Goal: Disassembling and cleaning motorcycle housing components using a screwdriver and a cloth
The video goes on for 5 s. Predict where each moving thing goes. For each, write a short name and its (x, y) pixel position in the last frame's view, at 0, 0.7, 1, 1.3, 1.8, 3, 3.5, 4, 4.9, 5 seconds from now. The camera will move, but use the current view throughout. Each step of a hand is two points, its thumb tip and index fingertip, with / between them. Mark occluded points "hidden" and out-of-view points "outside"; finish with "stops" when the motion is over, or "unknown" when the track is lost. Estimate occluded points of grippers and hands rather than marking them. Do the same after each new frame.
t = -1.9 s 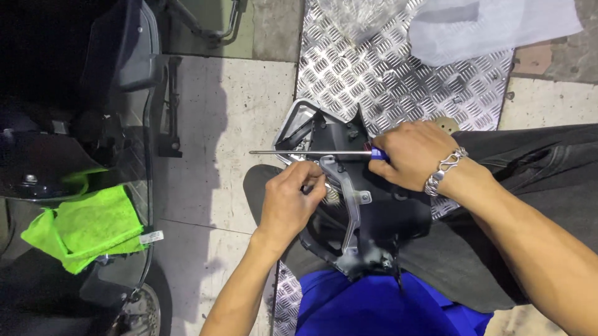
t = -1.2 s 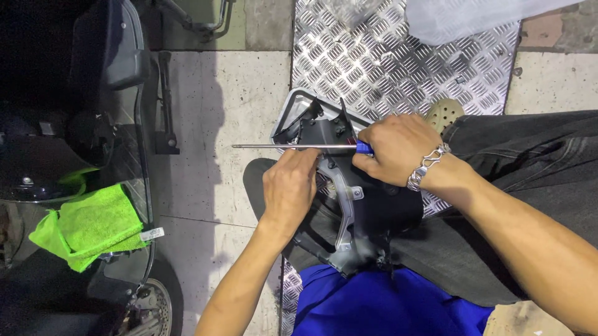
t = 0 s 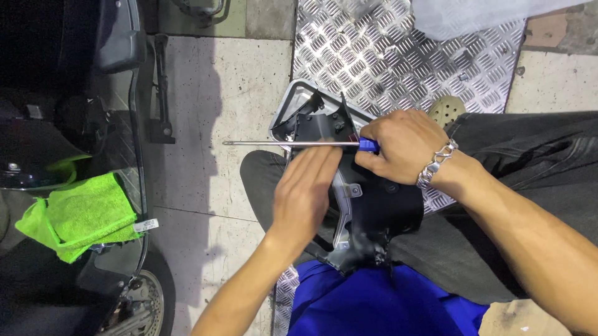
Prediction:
long screwdriver with blue handle: (322, 144) (388, 121) (437, 200) (443, 211) (440, 212) hidden hidden (423, 229) (417, 232) (416, 238)
black motorcycle housing with silver trim: (360, 191) (323, 187) (290, 200) (289, 200) (289, 201) (305, 206) (301, 205) (303, 207) stops
left hand: (327, 166)/(336, 155) (269, 147)/(271, 133) (240, 172)/(248, 152) (239, 176)/(248, 152) (246, 176)/(251, 152) (267, 180)/(269, 157) (263, 182)/(266, 160) (263, 182)/(267, 161) stops
right hand: (354, 157)/(377, 152) (415, 160)/(414, 127) (503, 235)/(483, 196) (502, 242)/(482, 203) (503, 248)/(484, 207) unknown

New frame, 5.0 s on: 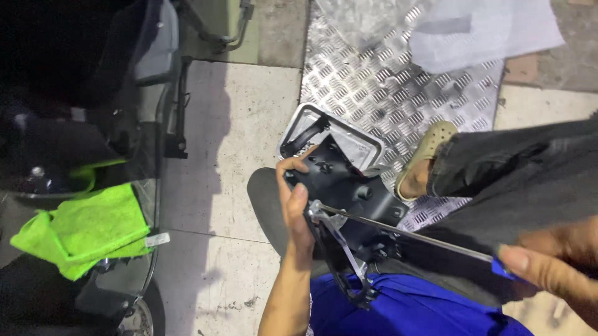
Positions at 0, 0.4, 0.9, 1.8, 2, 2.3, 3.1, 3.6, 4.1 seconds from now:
long screwdriver with blue handle: (439, 243) (434, 239) (450, 251) (458, 108) (423, 65) (435, 64) (432, 82) (434, 75) (434, 77)
black motorcycle housing with silver trim: (342, 213) (346, 213) (351, 220) (323, 180) (334, 139) (385, 100) (388, 103) (387, 99) (379, 99)
left hand: (305, 188)/(304, 171) (306, 186)/(305, 169) (315, 193)/(314, 174) (247, 141)/(261, 147) (266, 96)/(284, 92) (305, 77)/(308, 70) (335, 178)/(336, 174) (349, 152)/(346, 150) (364, 147)/(361, 143)
right hand: (505, 268)/(515, 264) (486, 262)/(504, 266) (521, 287)/(514, 246) (486, 153)/(564, 159) (412, 93)/(427, 115) (423, 86)/(437, 81) (415, 101)/(429, 112) (414, 99)/(428, 110) (413, 102)/(434, 111)

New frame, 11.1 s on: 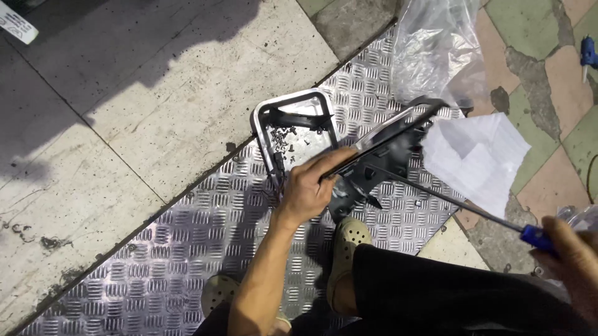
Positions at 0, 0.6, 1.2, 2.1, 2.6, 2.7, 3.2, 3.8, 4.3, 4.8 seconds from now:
long screwdriver with blue handle: (472, 210) (478, 215) (410, 237) (423, 263) (438, 264) (434, 264) (431, 267) (420, 252) (440, 274) (482, 192)
black motorcycle housing with silver trim: (374, 163) (375, 165) (368, 241) (372, 247) (374, 244) (374, 244) (374, 244) (375, 248) (376, 247) (375, 138)
left hand: (329, 170)/(349, 150) (337, 172)/(358, 157) (343, 233)/(347, 219) (349, 239)/(357, 227) (351, 241)/(356, 227) (351, 243)/(357, 228) (351, 243)/(352, 235) (346, 249)/(353, 237) (348, 249)/(359, 235) (323, 200)/(339, 170)
right hand: (541, 255)/(548, 220) (515, 246)/(516, 221) (430, 255)/(441, 248) (452, 273)/(458, 304) (465, 274)/(466, 296) (465, 282)/(465, 290) (463, 289)/(464, 294) (447, 284)/(460, 270) (476, 290)/(482, 307) (466, 223)/(467, 215)

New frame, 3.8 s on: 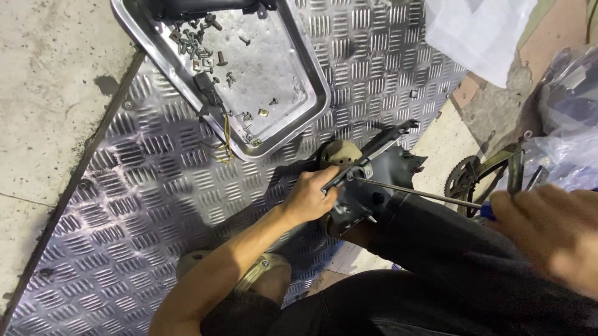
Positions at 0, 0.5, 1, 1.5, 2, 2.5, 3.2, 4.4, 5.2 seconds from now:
long screwdriver with blue handle: (453, 201) (461, 200) (505, 66) (375, 55) outside stops
black motorcycle housing with silver trim: (374, 177) (377, 179) (402, 35) (375, 20) outside (467, 16) (386, 116) (412, 142) (363, 145)
small curved glossy black plastic piece: (213, 7) (213, 7) (213, 7) (213, 7) (213, 7) (213, 7) outside (391, 184) (340, 168)
left hand: (337, 185)/(345, 170) (340, 187)/(354, 169) (312, 200)/(332, 132) (421, 162)/(436, 133) outside outside/(532, 111) (258, 6)/outside (422, 212)/(395, 160) (311, 136)/(334, 135)
right hand: (483, 228)/(499, 206) (500, 207)/(503, 221) (478, 112)/(479, 100) (383, 93)/(396, 85) (544, 97)/(566, 23) (520, 49)/(503, 9) (426, 92)/(404, 61) (454, 83)/(379, 81) (393, 107)/(364, 99)

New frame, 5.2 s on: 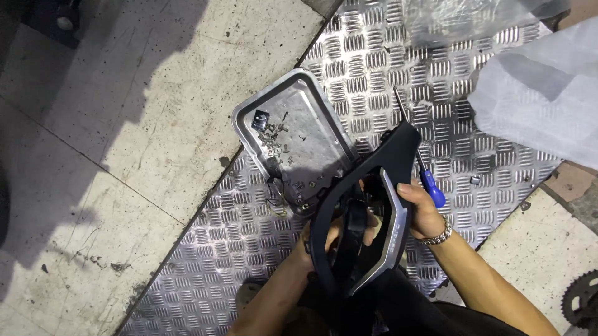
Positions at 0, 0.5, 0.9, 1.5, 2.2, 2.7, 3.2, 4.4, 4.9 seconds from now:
black motorcycle housing with silver trim: (369, 219) (391, 214) (392, 211) (383, 197) (389, 192) (391, 191) (322, 150) (352, 162) (349, 163)
small curved glossy black plastic piece: (350, 235) (319, 243) (328, 247) (353, 204) (298, 174) (244, 193) (220, 196) (281, 185) (292, 187)
left hand: (327, 206)/(348, 207) (301, 249)/(338, 222) (322, 234)/(334, 232) (333, 228)/(346, 210) (283, 196)/(278, 179) (259, 203)/(257, 183) (260, 196)/(241, 175) (299, 213)/(306, 204) (306, 214)/(318, 202)
right hand: (395, 191)/(375, 182) (425, 169)/(394, 166) (441, 173)/(410, 174) (423, 171)/(406, 153) (426, 172)/(415, 146) (443, 181)/(427, 179) (402, 241)/(414, 165) (379, 231)/(371, 200) (388, 237)/(379, 215)

